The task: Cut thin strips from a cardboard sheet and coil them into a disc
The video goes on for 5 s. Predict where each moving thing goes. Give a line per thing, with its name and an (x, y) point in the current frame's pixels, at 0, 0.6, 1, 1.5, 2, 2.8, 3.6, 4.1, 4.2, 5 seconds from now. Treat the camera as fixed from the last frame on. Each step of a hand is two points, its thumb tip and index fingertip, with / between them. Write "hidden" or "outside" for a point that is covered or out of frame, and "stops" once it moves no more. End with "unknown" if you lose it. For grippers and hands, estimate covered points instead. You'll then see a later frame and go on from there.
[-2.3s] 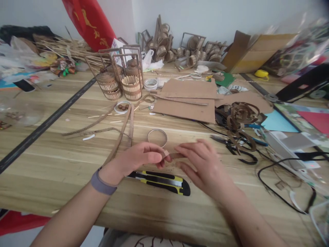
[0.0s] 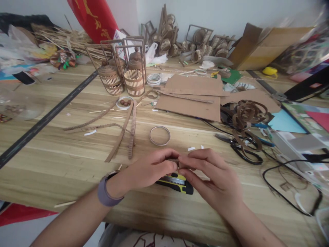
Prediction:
coiled cardboard strip disc: (175, 163) (172, 163) (174, 167) (173, 164) (177, 160) (178, 161) (176, 161) (173, 165) (174, 168) (170, 151)
left hand: (177, 165)/(183, 165) (180, 165)/(184, 168) (179, 171)/(188, 154) (184, 177)/(188, 152) (189, 175)/(180, 148) (186, 179)/(183, 142) (188, 175)/(183, 143) (190, 179)/(183, 147) (192, 185)/(186, 149) (175, 160)/(175, 144)
right hand: (182, 166)/(177, 162) (183, 167)/(175, 163) (183, 173)/(176, 162) (186, 171)/(180, 167) (189, 166)/(181, 163) (190, 164)/(183, 163) (188, 163)/(180, 163) (186, 165)/(178, 165) (185, 166)/(180, 169) (187, 164)/(177, 161)

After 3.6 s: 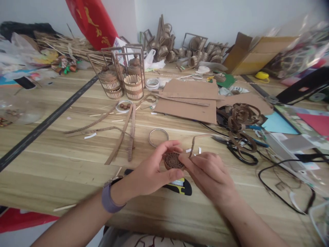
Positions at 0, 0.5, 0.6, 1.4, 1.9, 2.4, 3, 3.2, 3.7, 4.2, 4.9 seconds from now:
coiled cardboard strip disc: (174, 161) (171, 166) (172, 168) (169, 153) (172, 155) (170, 155) (152, 138) (155, 140) (161, 170) (166, 164) (170, 162)
thin roll of double-sided tape: (158, 138) (158, 138) (158, 138) (158, 138) (158, 138) (158, 138) (158, 138) (161, 136) (169, 148) (166, 140) (163, 138)
left hand: (186, 174)/(180, 145) (187, 178)/(181, 148) (189, 184)/(184, 150) (174, 161)/(173, 146) (179, 167)/(179, 147) (177, 168)/(178, 146) (161, 145)/(160, 132) (161, 149)/(161, 134) (157, 181)/(171, 167) (163, 172)/(176, 159) (168, 169)/(175, 153)
right hand: (186, 164)/(178, 163) (183, 165)/(175, 166) (183, 167)/(178, 169) (185, 165)/(175, 161) (185, 161)/(183, 156) (176, 161)/(176, 160) (180, 145)/(174, 143) (173, 144)/(161, 140) (186, 149)/(178, 147) (183, 146)/(181, 145) (186, 145)/(182, 141)

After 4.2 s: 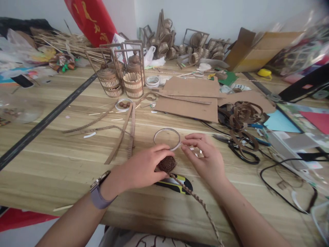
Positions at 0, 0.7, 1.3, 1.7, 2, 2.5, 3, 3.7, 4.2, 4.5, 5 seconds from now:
coiled cardboard strip disc: (167, 163) (170, 161) (174, 165) (170, 159) (169, 155) (171, 155) (173, 157) stops
thin roll of double-sided tape: (167, 139) (164, 137) (165, 143) (162, 139) (157, 138) stops
small white piece of tape: hidden hidden hidden (203, 135) (187, 151) (183, 153) (183, 151) (181, 152) (180, 153) stops
left hand: (164, 172)/(176, 158) (169, 169)/(176, 152) (173, 175)/(179, 158) (172, 170)/(178, 153) (174, 166)/(177, 147) (177, 168)/(179, 149) (179, 169)/(181, 153) (175, 167)/(181, 156) (171, 166)/(178, 157) (172, 167)/(179, 156) (176, 170)/(174, 152)
right hand: (184, 145)/(182, 144) (187, 144)/(183, 140) (181, 148)/(179, 150) (198, 134)/(199, 136) (188, 151)/(187, 150) (183, 156)/(180, 152) (180, 155)/(180, 152) (180, 154)/(180, 154) (180, 155)/(180, 153) (180, 156)/(179, 144) (179, 157)/(177, 152)

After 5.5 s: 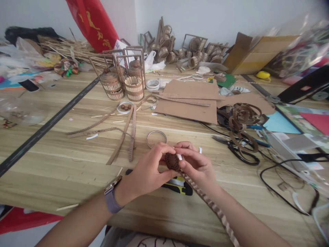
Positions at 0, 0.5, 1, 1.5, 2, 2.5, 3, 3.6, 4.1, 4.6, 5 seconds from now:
small white piece of tape: (179, 157) (178, 153) (177, 152) (177, 153) (177, 153) (176, 150) (179, 153) (176, 151) (177, 152) (196, 142) (198, 149)
left hand: (177, 171)/(176, 155) (173, 163)/(180, 149) (170, 161)/(178, 150) (170, 162)/(179, 151) (170, 162)/(178, 151) (170, 159)/(176, 148) (172, 161)/(177, 150) (169, 161)/(174, 148) (169, 162)/(174, 149) (169, 164)/(176, 150) (173, 164)/(176, 149)
right hand: (178, 162)/(174, 151) (185, 152)/(182, 153) (181, 156)/(178, 157) (181, 156)/(178, 159) (181, 156)/(179, 160) (181, 156)/(178, 156) (182, 155)/(181, 160) (181, 156)/(179, 159) (181, 157)/(180, 161) (200, 144)/(199, 147) (210, 143)/(207, 145)

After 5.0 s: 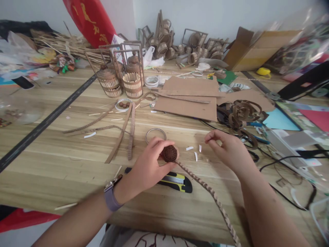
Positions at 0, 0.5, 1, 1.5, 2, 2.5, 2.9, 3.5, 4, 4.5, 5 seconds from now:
coiled cardboard strip disc: (170, 154) (167, 150) (174, 158) (177, 163) (181, 171) (176, 154) (171, 151) (175, 157) (173, 152) (170, 148) (171, 148)
small white piece of tape: (198, 147) (200, 158) (205, 177) stops
left hand: (173, 162)/(176, 146) (174, 159)/(173, 143) (176, 165)/(183, 152) (175, 167)/(185, 157) (177, 170)/(187, 167) (172, 159)/(178, 147) (172, 157)/(173, 141) (168, 156)/(178, 148) (171, 155)/(176, 140) (168, 153)/(178, 144) (169, 153)/(180, 144)
right hand: (210, 140)/(207, 142) (183, 163)/(183, 159) (186, 158)/(186, 159) (184, 160)/(185, 159) (182, 167)/(190, 166) (180, 154)/(185, 162) (176, 155)/(179, 165) (179, 154)/(184, 166) (177, 151)/(182, 168) (175, 153)/(182, 167) (173, 153)/(179, 168)

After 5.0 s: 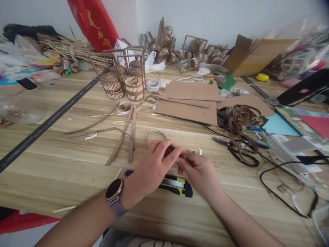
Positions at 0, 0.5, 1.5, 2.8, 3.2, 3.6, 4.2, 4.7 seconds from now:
coiled cardboard strip disc: (171, 152) (171, 151) (175, 153) (160, 181) (165, 174) (169, 171) (168, 162) (171, 165)
thin roll of double-sided tape: (156, 139) (156, 139) (156, 139) (181, 159) (179, 149) (174, 145) (164, 135) (166, 138)
left hand: (170, 156)/(180, 147) (171, 157)/(181, 148) (174, 157)/(178, 142) (162, 213)/(175, 179) (168, 201)/(177, 171) (176, 194)/(178, 166) (173, 172)/(171, 154) (175, 177)/(172, 158)
right hand: (174, 156)/(179, 172) (175, 156)/(174, 164) (173, 157)/(175, 167) (194, 155)/(184, 145) (189, 152)/(185, 142) (188, 149)/(186, 148) (193, 144)/(188, 143) (181, 147)/(179, 152)

